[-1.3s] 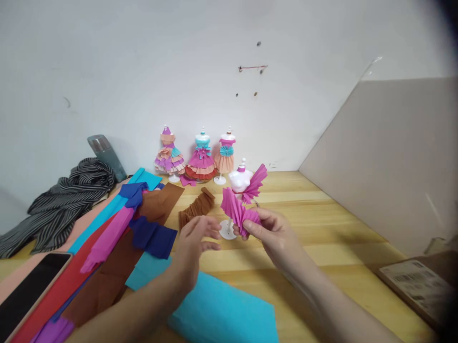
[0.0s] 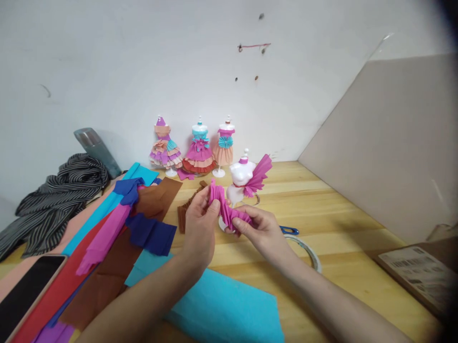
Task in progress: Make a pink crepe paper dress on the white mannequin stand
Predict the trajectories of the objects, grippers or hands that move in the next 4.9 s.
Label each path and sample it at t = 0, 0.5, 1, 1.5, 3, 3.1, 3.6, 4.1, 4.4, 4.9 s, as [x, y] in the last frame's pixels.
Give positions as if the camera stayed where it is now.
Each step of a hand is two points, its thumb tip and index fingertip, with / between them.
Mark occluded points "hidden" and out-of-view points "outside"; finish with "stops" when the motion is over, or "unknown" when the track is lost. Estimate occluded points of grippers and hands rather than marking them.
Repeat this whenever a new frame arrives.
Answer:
pleated pink crepe paper strip: [227, 209] [226, 209] [227, 209] [226, 207] [212, 202] [211, 202] [214, 204] stops
blue thread snips: [288, 231] [288, 231] [288, 231] hidden [236, 199] [236, 197] [238, 205] stops
left hand: [223, 197]/[217, 186] [229, 199]/[222, 193] [231, 202]/[226, 196] [233, 206]/[230, 203] [223, 202]/[221, 196] [222, 201]/[220, 195] [222, 203]/[218, 198] [224, 204]/[221, 196] [224, 203]/[221, 200] [222, 202]/[217, 200]
right hand: [229, 218]/[229, 225] [228, 218]/[230, 225] [227, 220]/[229, 224] [240, 224]/[245, 228] [232, 206]/[229, 205] [230, 204]/[228, 200] [232, 211]/[231, 210] [232, 210]/[235, 219] stops

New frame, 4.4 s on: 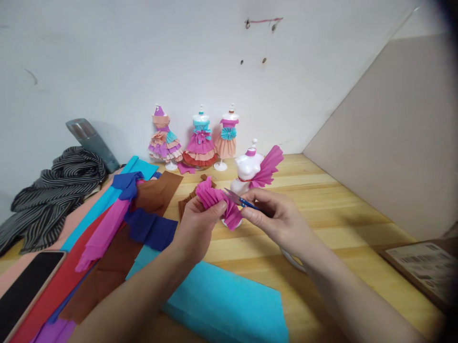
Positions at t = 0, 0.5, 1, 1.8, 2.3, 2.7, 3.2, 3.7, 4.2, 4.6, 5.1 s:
pleated pink crepe paper strip: [218, 201] [218, 201] [219, 200] [218, 202] [220, 203] [221, 203] [223, 203] [226, 207] stops
left hand: [230, 199]/[226, 195] [228, 198]/[221, 196] [230, 200]/[225, 197] [230, 201]/[225, 198] [231, 201]/[226, 199] [230, 201]/[225, 197] [234, 206]/[233, 202] [239, 211]/[238, 204] stops
right hand: [236, 206]/[240, 213] [237, 209]/[244, 215] [239, 209]/[245, 216] [235, 210]/[239, 216] [235, 209]/[242, 215] [240, 206]/[245, 211] [241, 211]/[253, 216] [240, 213]/[254, 221] [241, 212]/[251, 221] stops

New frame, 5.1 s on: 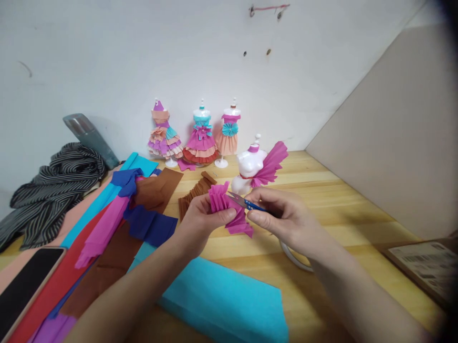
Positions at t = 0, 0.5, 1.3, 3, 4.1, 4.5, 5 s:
pleated pink crepe paper strip: [228, 207] [201, 184] [225, 206] [181, 176] [217, 196] [215, 198] [223, 203]
blue thread snips: [248, 204] [249, 236] [249, 206] [229, 251] [234, 245] stops
left hand: [241, 210]/[241, 203] [212, 183]/[207, 183] [240, 212]/[240, 206] [191, 171]/[187, 171] [209, 176]/[213, 183] [219, 189]/[217, 183] [222, 196]/[222, 179]
right hand: [243, 210]/[252, 219] [243, 244]/[254, 246] [242, 214]/[248, 218] [237, 259]/[235, 255] [225, 205]/[224, 205] [221, 212]/[223, 197] [230, 206]/[230, 215]

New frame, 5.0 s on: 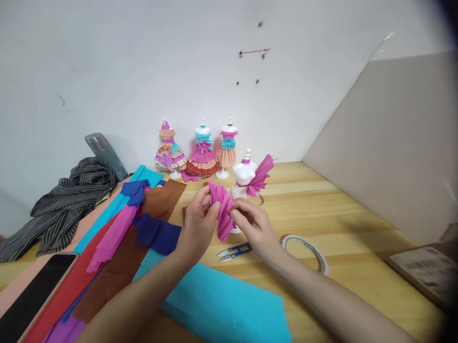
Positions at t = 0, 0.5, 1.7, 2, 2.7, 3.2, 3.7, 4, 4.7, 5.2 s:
pleated pink crepe paper strip: [223, 209] [231, 209] [235, 215] [235, 208] [234, 212] [234, 216] [235, 221] [238, 217] [239, 224] [233, 220]
left hand: [222, 202]/[221, 187] [225, 200]/[229, 200] [227, 200]/[222, 205] [236, 209]/[234, 194] [236, 208]/[230, 202] [238, 214]/[232, 207] [239, 212]/[237, 215] [242, 221]/[242, 222] [247, 234]/[240, 226] [238, 214]/[232, 223]
right hand: [229, 210]/[230, 220] [230, 210]/[233, 217] [234, 213]/[251, 227] [237, 207]/[247, 221] [229, 211]/[241, 223] [228, 214]/[231, 212] [235, 207]/[243, 213] [242, 203]/[246, 212] [240, 207]/[247, 217] [262, 209]/[243, 202]

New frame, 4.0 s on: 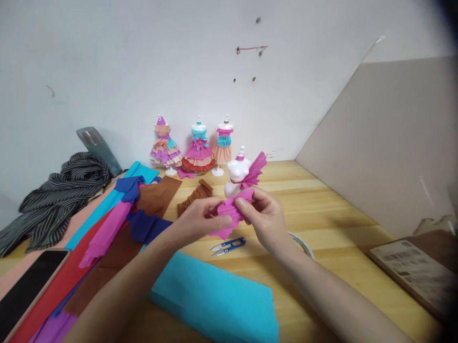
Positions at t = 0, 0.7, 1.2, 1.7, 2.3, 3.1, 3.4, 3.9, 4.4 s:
pleated pink crepe paper strip: [230, 212] [231, 219] [226, 215] [225, 217] [227, 206] [227, 195] [223, 180] [225, 180] [227, 181]
left hand: [234, 216]/[234, 217] [239, 228]/[232, 221] [231, 209]/[224, 218] [228, 207]/[235, 217] [245, 217]/[239, 216] [247, 201]/[240, 204] [241, 190]/[236, 195] [235, 189]/[229, 195] [238, 191]/[232, 197]
right hand: [234, 198]/[239, 207] [233, 202]/[239, 212] [253, 203]/[236, 198] [226, 219]/[235, 217] [226, 205]/[240, 217] [235, 195]/[239, 209] [246, 209]/[255, 219] [247, 194]/[258, 205] [255, 193]/[267, 204]

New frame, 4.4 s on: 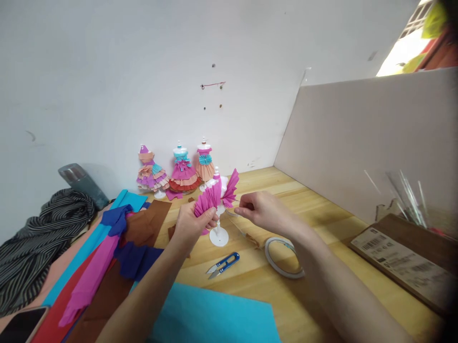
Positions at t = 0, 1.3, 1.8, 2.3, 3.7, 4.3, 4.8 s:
pleated pink crepe paper strip: [208, 201] [229, 242] [248, 216] [259, 200] hidden hidden hidden
white mannequin stand with pink fan ruffle: [218, 197] [218, 197] [218, 197] [218, 197] [222, 214] [223, 215] [229, 214]
left hand: [219, 209]/[215, 216] [234, 262]/[232, 276] [173, 233]/[166, 239] [183, 223]/[169, 231] [216, 212]/[219, 205] [216, 216]/[220, 212] unknown
right hand: [236, 208]/[248, 217] [228, 256]/[233, 255] unknown

